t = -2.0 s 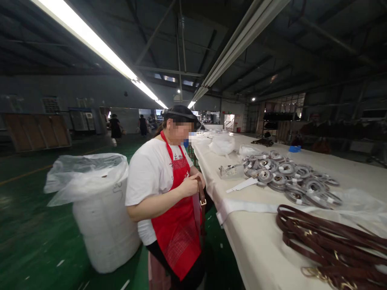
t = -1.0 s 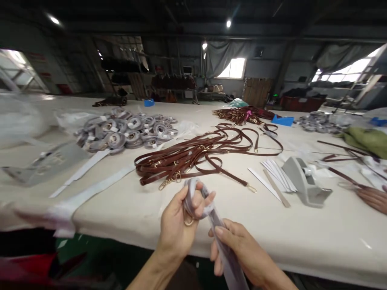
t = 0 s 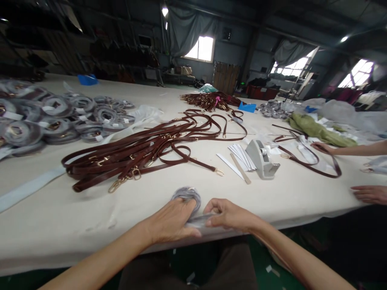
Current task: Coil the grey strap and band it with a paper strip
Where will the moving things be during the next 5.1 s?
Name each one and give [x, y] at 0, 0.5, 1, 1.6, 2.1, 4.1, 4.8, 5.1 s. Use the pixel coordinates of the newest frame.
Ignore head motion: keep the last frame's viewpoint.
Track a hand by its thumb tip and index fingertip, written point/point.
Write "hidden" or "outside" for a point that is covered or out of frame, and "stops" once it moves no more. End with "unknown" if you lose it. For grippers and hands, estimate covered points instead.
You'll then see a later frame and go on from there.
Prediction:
grey strap: [187, 201] [193, 196] [189, 194] [186, 193] [187, 190] hidden [185, 189] [185, 189]
bunch of tan paper strips: [240, 168] [240, 168] [240, 168] [240, 168] [240, 168] [223, 170] stops
left hand: [199, 233]/[191, 218] [191, 212]/[192, 212] [184, 204]/[194, 198] [180, 209]/[193, 198] [180, 205]/[190, 198] unknown
right hand: [205, 227]/[206, 217] [207, 207]/[206, 208] [201, 199]/[195, 197] [199, 200]/[195, 199] [224, 185]/[219, 180] [230, 179]/[231, 178] [234, 171]/[234, 177] [228, 175]/[233, 177]

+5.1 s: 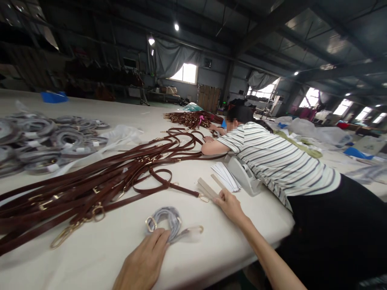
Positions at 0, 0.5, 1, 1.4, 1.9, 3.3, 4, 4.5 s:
grey strap: [165, 224] [166, 224] [165, 224] [165, 225] [166, 224] [151, 226] [177, 233] [178, 244]
paper strip: hidden hidden [220, 186] [222, 185] [228, 189] [173, 243] [183, 246] [184, 257]
bunch of tan paper strips: [213, 192] [218, 197] [215, 200] [214, 201] [218, 205] stops
left hand: [166, 247]/[170, 234] [166, 249]/[171, 235] [164, 249]/[170, 235] [164, 249]/[170, 235] [163, 250]/[169, 236] [143, 229]/[138, 238] [172, 237]/[173, 243] [175, 246]/[167, 258]
right hand: [216, 199]/[221, 200] [220, 195]/[227, 202] [222, 192]/[228, 201] [224, 191]/[226, 195] [224, 188]/[226, 198] [184, 251]/[188, 269] [182, 252]/[180, 262] [185, 255]/[189, 275]

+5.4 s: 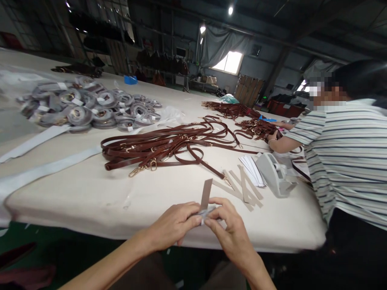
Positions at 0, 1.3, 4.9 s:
grey strap: [206, 214] [202, 233] [183, 183]
paper strip: [206, 201] [209, 242] [186, 191]
left hand: [205, 217]/[201, 226] [205, 224]/[206, 231] [187, 196]/[184, 190]
right hand: [209, 222]/[207, 224] [219, 238]/[203, 223] [280, 203]/[280, 208]

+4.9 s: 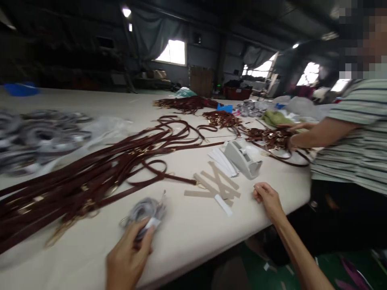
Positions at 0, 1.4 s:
grey strap: [145, 216] [167, 240]
paper strip: [152, 225] [162, 250]
left hand: [156, 231]/[151, 224] [159, 251]/[165, 255]
right hand: [254, 185]/[255, 190] [168, 253]/[173, 264]

